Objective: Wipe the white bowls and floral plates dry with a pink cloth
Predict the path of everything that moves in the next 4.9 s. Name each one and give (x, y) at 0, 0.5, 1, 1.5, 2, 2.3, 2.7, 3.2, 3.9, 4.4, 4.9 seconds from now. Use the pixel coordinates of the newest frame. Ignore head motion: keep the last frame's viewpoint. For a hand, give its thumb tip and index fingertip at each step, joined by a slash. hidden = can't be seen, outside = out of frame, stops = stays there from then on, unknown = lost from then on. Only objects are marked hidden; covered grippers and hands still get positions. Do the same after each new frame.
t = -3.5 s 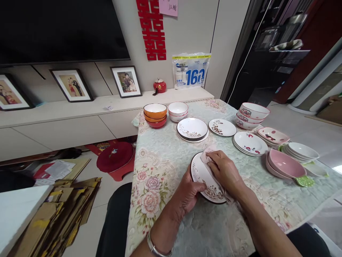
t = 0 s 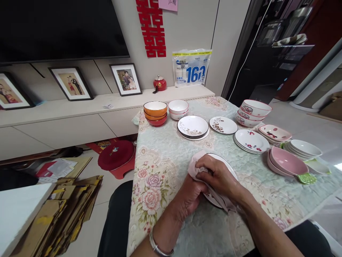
white floral plate with dark rim: (218, 181) (218, 182) (218, 183) (212, 177) (214, 179) (216, 180) (217, 183) (218, 185) (211, 177) (217, 182) (217, 184)
pink cloth: (211, 183) (213, 183) (219, 178) (221, 177) (221, 178) (211, 186) (217, 181) (222, 181) (222, 178) (213, 187) (213, 186)
left hand: (210, 194)/(213, 172) (209, 194)/(212, 170) (210, 192)/(212, 167) (210, 180)/(207, 163) (208, 187)/(207, 163) (208, 189)/(210, 171) (210, 191)/(211, 165) (211, 192)/(212, 165) (210, 183)/(205, 161) (209, 192)/(211, 170) (209, 192)/(211, 166)
right hand: (201, 171)/(196, 169) (204, 167)/(200, 165) (213, 157)/(211, 152) (216, 156)/(216, 155) (216, 156)/(214, 154) (201, 170)/(196, 168) (209, 163)/(206, 160) (214, 159)/(212, 156) (217, 156)/(217, 155) (203, 167)/(200, 165) (206, 164)/(203, 162)

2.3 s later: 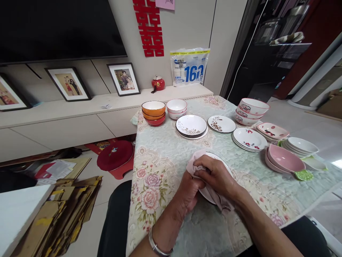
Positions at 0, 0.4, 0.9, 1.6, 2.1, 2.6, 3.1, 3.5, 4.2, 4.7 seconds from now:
pink cloth: (209, 184) (215, 179) (220, 179) (221, 177) (211, 185) (211, 184) (220, 180) (220, 174) stops
left hand: (206, 188)/(208, 169) (208, 189)/(209, 163) (209, 190)/(211, 164) (208, 181)/(204, 160) (208, 190)/(209, 169) (208, 190)/(209, 164) (209, 188)/(210, 163) (204, 182)/(202, 158) (207, 187)/(208, 162) (209, 185)/(207, 161)
right hand: (199, 168)/(194, 166) (207, 161)/(204, 159) (212, 157)/(210, 154) (216, 155)/(216, 154) (201, 165)/(198, 164) (204, 163)/(201, 161) (211, 158)/(211, 155) (218, 154)/(217, 153) (214, 153)/(213, 152) (215, 154)/(213, 150)

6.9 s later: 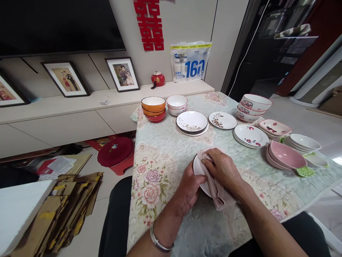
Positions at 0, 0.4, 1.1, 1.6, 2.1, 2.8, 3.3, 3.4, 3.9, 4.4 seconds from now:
pink cloth: (215, 186) (216, 187) (216, 183) (229, 187) (228, 195) (221, 183) (219, 197) (222, 201) (222, 183) (231, 197)
right hand: (206, 159)/(205, 158) (206, 160)/(207, 162) (211, 157)/(212, 158) (215, 165)/(209, 165) (212, 177)/(204, 178) (214, 158)/(214, 160) (202, 170)/(200, 171) (205, 180)/(202, 181) (214, 158)/(214, 159) (219, 174)/(214, 174)

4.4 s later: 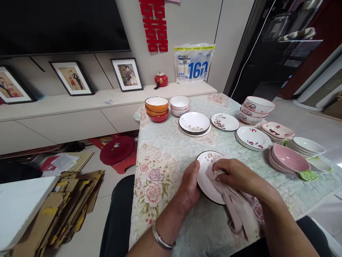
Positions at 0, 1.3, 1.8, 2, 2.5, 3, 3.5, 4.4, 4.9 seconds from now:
white floral plate with dark rim: (217, 178) (215, 177) (215, 175) (210, 170) (201, 162) (209, 165) (217, 167) (212, 181) (200, 164)
pink cloth: (233, 198) (223, 178) (224, 175) (224, 173) (216, 170) (222, 168) (230, 169) (224, 178) (217, 171)
left hand: (201, 160)/(209, 161) (208, 170)/(207, 161) (208, 170)/(206, 158) (205, 166)/(202, 156) (196, 159)/(190, 150) (201, 160)/(198, 151) (223, 188)/(212, 158) (204, 164)/(204, 160) (193, 158)/(189, 153)
right hand: (221, 175)/(216, 175) (217, 156)/(215, 154) (222, 152)/(220, 150) (220, 151)/(219, 147) (215, 153)/(217, 157) (220, 150)/(222, 152) (228, 151)/(232, 156) (215, 159)/(214, 159) (215, 156)/(214, 156)

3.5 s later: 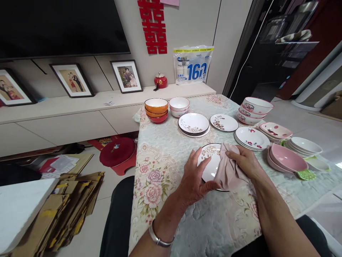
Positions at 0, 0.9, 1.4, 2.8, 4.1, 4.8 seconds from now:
white floral plate with dark rim: (216, 167) (211, 181) (199, 165) (209, 177) (204, 168) (207, 171)
pink cloth: (229, 169) (223, 178) (216, 171) (223, 175) (214, 177) (213, 192)
left hand: (222, 188)/(211, 158) (203, 164)/(203, 160) (192, 158)/(189, 153) (205, 165)/(204, 163) (191, 155)/(194, 154) (190, 156)/(198, 158)
right hand: (226, 152)/(231, 156) (214, 159)/(213, 160) (214, 156)/(213, 156) (216, 156)/(220, 159) (205, 160)/(202, 152) (199, 168)/(192, 166)

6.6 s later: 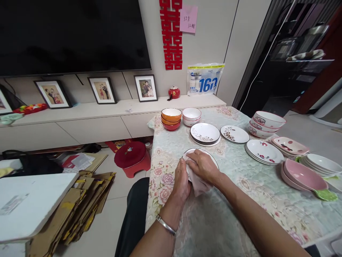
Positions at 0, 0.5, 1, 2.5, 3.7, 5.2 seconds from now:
white floral plate with dark rim: (200, 168) (201, 170) (203, 171) (201, 169) (200, 169) (207, 176)
pink cloth: (197, 180) (204, 174) (201, 179) (211, 177) (205, 178) (215, 166)
left hand: (183, 156)/(190, 157) (185, 157)/(191, 156) (185, 157)/(193, 157) (183, 159)/(191, 158) (183, 159)/(191, 158) (190, 159)/(196, 160)
right hand: (190, 161)/(188, 159) (196, 156)/(195, 153) (194, 159)/(191, 156) (204, 157)/(203, 156) (195, 167)/(192, 165) (210, 155)/(209, 151)

